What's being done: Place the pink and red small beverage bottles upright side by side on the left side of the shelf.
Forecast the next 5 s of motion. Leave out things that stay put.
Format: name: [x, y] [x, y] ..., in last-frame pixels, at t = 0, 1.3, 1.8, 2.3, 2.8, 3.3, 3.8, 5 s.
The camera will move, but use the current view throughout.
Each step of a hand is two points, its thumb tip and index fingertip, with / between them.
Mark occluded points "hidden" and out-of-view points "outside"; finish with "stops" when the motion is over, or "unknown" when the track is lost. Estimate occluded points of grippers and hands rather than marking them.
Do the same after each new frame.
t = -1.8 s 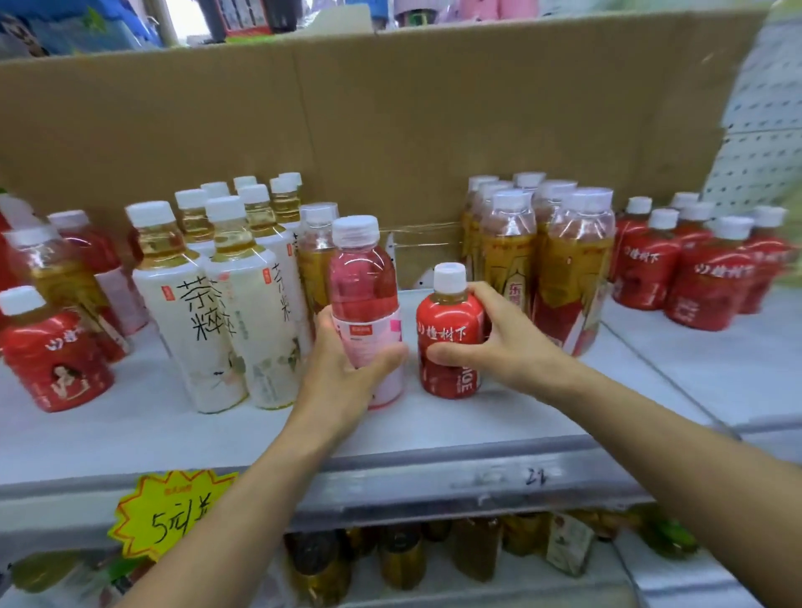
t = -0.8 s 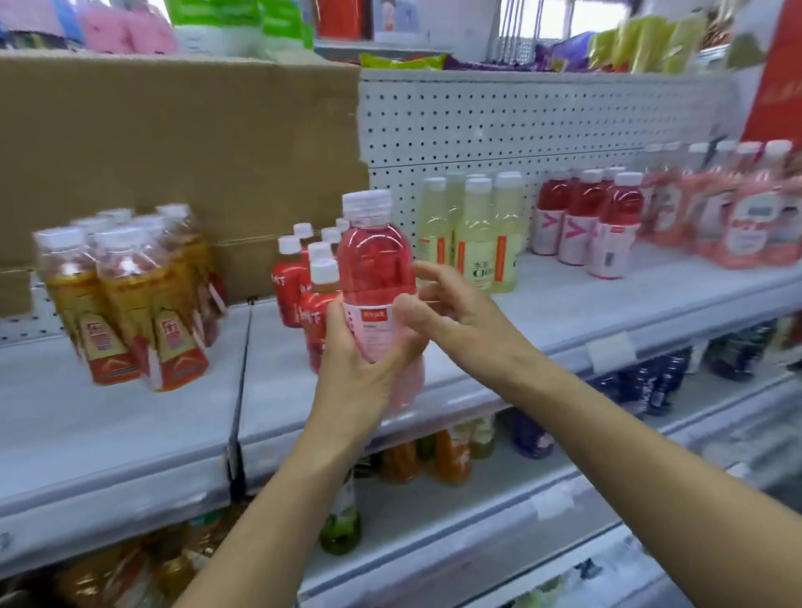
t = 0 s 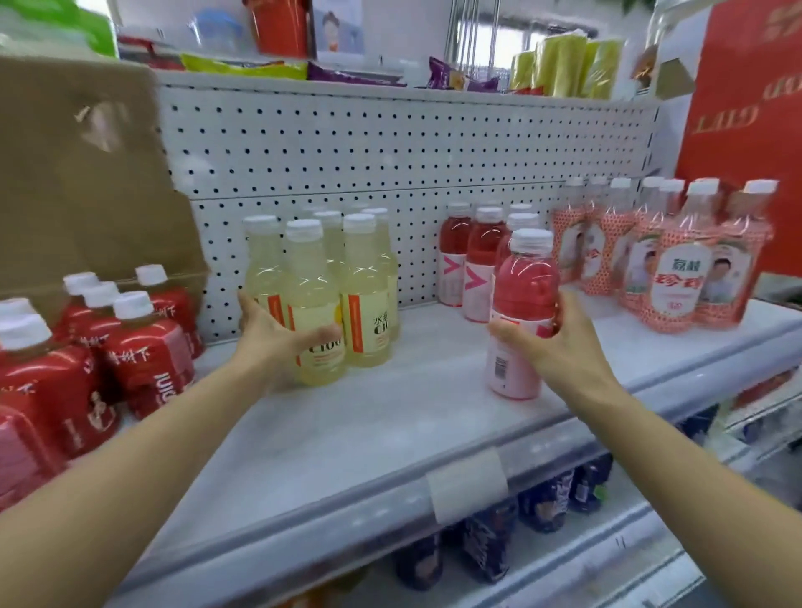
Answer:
left hand: [357, 327]/[255, 286] outside unknown
right hand: [490, 322]/[521, 295] outside unknown

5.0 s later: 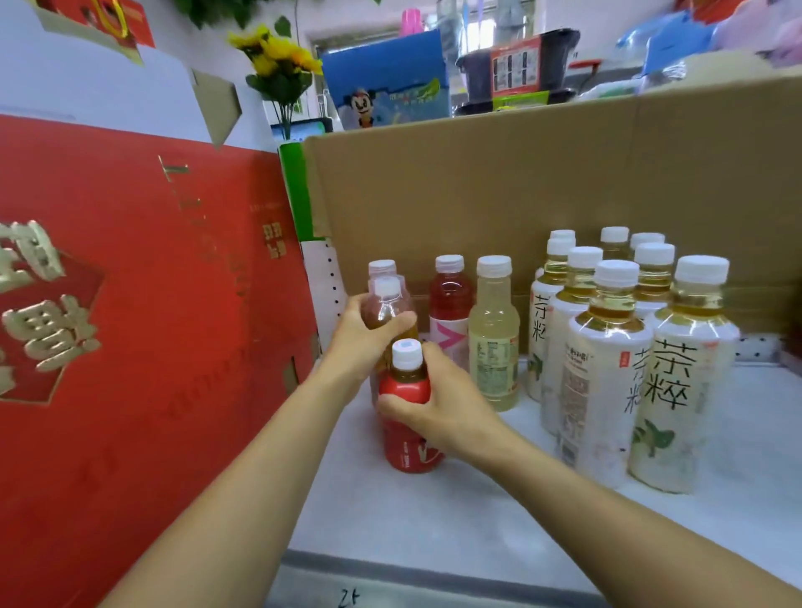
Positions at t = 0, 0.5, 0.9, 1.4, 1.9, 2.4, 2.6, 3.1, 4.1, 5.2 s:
amber energy drink bottle: [390, 336] [388, 403] [706, 431] outside outside stops
small red juice bottle: [411, 411] [462, 392] [468, 398] [468, 398] [468, 398] [468, 398] [468, 398] [468, 398] [468, 398] hidden
pink drink bottle: [381, 282] [381, 282] [381, 282] [381, 282] [381, 282] [389, 324] [390, 324] [315, 383] [438, 481] hidden
pink drink bottle: [451, 313] [451, 313] [451, 313] [451, 313] [451, 313] [448, 321] [447, 319] [372, 376] [569, 500] hidden
left hand: [413, 317]/[386, 298] [424, 360]/[388, 333] [739, 390]/[639, 328] [666, 444]/[564, 344] [520, 370]/[458, 307] [410, 282]/[365, 268] [410, 303]/[383, 281] [335, 360]/[315, 324] [505, 533]/[428, 415] unknown
right hand: [376, 404]/[395, 362] [412, 416]/[458, 327] [631, 469]/[689, 399] outside [604, 254]/[602, 191] [437, 256]/[443, 238] [438, 275]/[447, 266] [353, 310]/[354, 310] [523, 517]/[563, 409] unknown

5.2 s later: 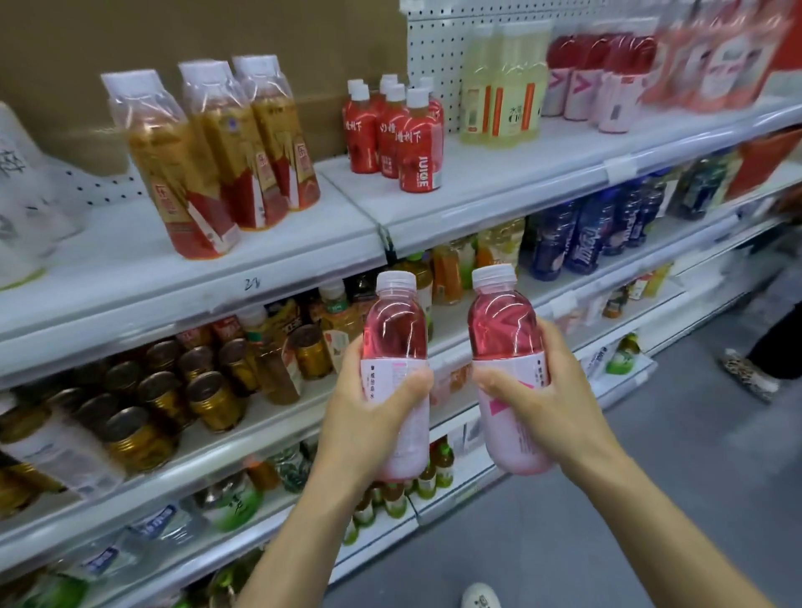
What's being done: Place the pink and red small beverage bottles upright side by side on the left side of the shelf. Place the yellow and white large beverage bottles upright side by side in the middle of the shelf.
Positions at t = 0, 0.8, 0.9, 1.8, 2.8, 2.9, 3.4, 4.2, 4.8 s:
small red juice bottle: [420, 144] [420, 144] [420, 144] [420, 144] [420, 144] [420, 144] [420, 144] [436, 132] [433, 136]
pink drink bottle: [395, 376] [611, 228] [649, 217] [633, 81] [616, 84] stops
pink drink bottle: [510, 370] [667, 211] [706, 196] [702, 67] [704, 56] [704, 56] hidden hidden hidden
left hand: [427, 374]/[390, 336] [652, 214]/[600, 199] [694, 202]/[638, 190] [668, 77]/[625, 64] [685, 124]/[646, 104] [691, 132]/[657, 113] [547, 152]/[510, 124] [432, 150]/[395, 108] [216, 186]/[145, 161]
right hand: [475, 375]/[509, 317] [654, 211]/[662, 171] [694, 197]/[697, 159] [694, 69]/[705, 37] [682, 122]/[664, 102] [688, 132]/[667, 111] [587, 131]/[569, 116] [442, 123]/[431, 80] [286, 136]/[286, 79]

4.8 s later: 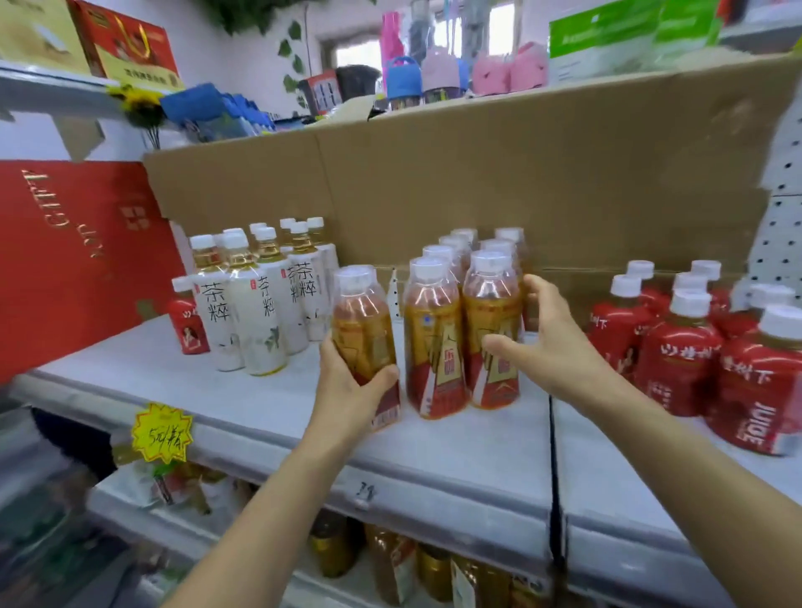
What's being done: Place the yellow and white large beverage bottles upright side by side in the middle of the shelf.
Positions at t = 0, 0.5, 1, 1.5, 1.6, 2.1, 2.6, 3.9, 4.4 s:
amber energy drink bottle: [365, 345] [389, 311] stops
small red juice bottle: [189, 318] [189, 318] [189, 318] [189, 318] [184, 316] [185, 325] [177, 340] outside outside
pale yellow drink bottle: hidden hidden hidden [229, 282] [229, 282] [229, 282] [224, 284] [172, 571] outside
left hand: [393, 365]/[352, 326] [413, 330]/[380, 287] [378, 363]/[348, 304] [175, 312]/[146, 277] [186, 311]/[158, 276] [163, 273]/[186, 290] [216, 252]/[238, 252] [184, 423]/[228, 477] outside
right hand: [485, 338]/[519, 273] [417, 346]/[512, 277] [416, 346]/[482, 278] [211, 311]/[254, 251] [202, 294]/[234, 245] [141, 324]/[186, 291] [134, 339]/[166, 305] outside outside

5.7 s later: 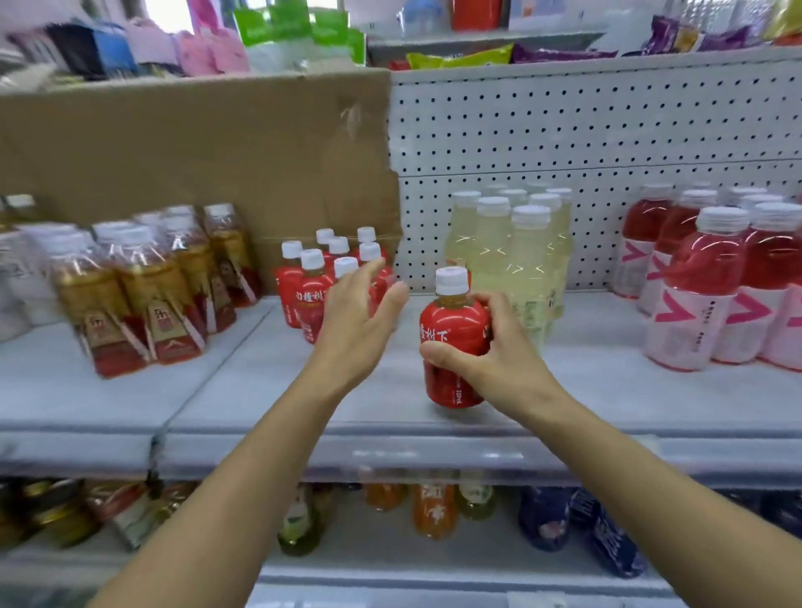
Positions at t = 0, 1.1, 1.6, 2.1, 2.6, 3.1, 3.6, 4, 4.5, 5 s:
white-label tea bottle: hidden [18, 264] [18, 264] [18, 264] [18, 264] [18, 264] [50, 261] [44, 260] [44, 260] [59, 260]
white-label tea bottle: hidden hidden hidden hidden [28, 255] [28, 255] [28, 255] [21, 253] outside outside
left hand: [403, 280]/[383, 254] outside outside outside outside outside outside outside/[6, 193] outside outside
right hand: [418, 348]/[457, 297] outside outside outside outside outside [32, 218]/[40, 210] [1, 205]/[18, 189] outside/[4, 194] [54, 282]/[92, 252]

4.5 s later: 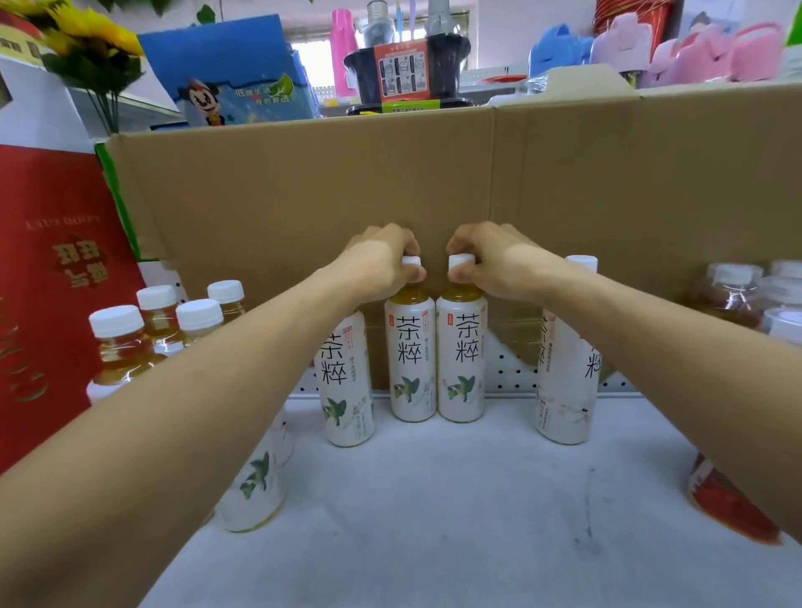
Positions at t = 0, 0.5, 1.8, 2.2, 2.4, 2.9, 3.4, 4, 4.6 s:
white-label tea bottle: [125, 382] [125, 382] [125, 382] [136, 432] [154, 430] [371, 428] [402, 412] [395, 413] [395, 413]
white-label tea bottle: [232, 420] [232, 420] [232, 420] [229, 418] [228, 426] [471, 425] [488, 408] [481, 417] [481, 417]
white-label tea bottle: [165, 345] [165, 345] [165, 345] [165, 345] [165, 345] [165, 345] [165, 345] [192, 383] [212, 449]
white-label tea bottle: [243, 357] [243, 357] [243, 357] [243, 357] [243, 357] [243, 357] [243, 357] [249, 379] [313, 456]
white-label tea bottle: [343, 364] [341, 358] [402, 370] [386, 367] stops
white-label tea bottle: [570, 353] [570, 353] [463, 373] [451, 365] stops
left hand: [426, 270]/[414, 249] [376, 363]/[311, 320] [425, 431]/[381, 363] [193, 484]/[110, 424] [197, 485]/[153, 421] [417, 503]/[375, 418] [445, 480]/[399, 409] [212, 424]/[156, 379] [243, 513]/[224, 449]
right hand: [446, 272]/[446, 251] [542, 387]/[570, 336] [452, 396]/[490, 327] [208, 500]/[257, 417] [196, 507]/[222, 444] [431, 502]/[475, 432] [450, 476]/[490, 413] [216, 453]/[283, 371] [273, 561]/[305, 447]

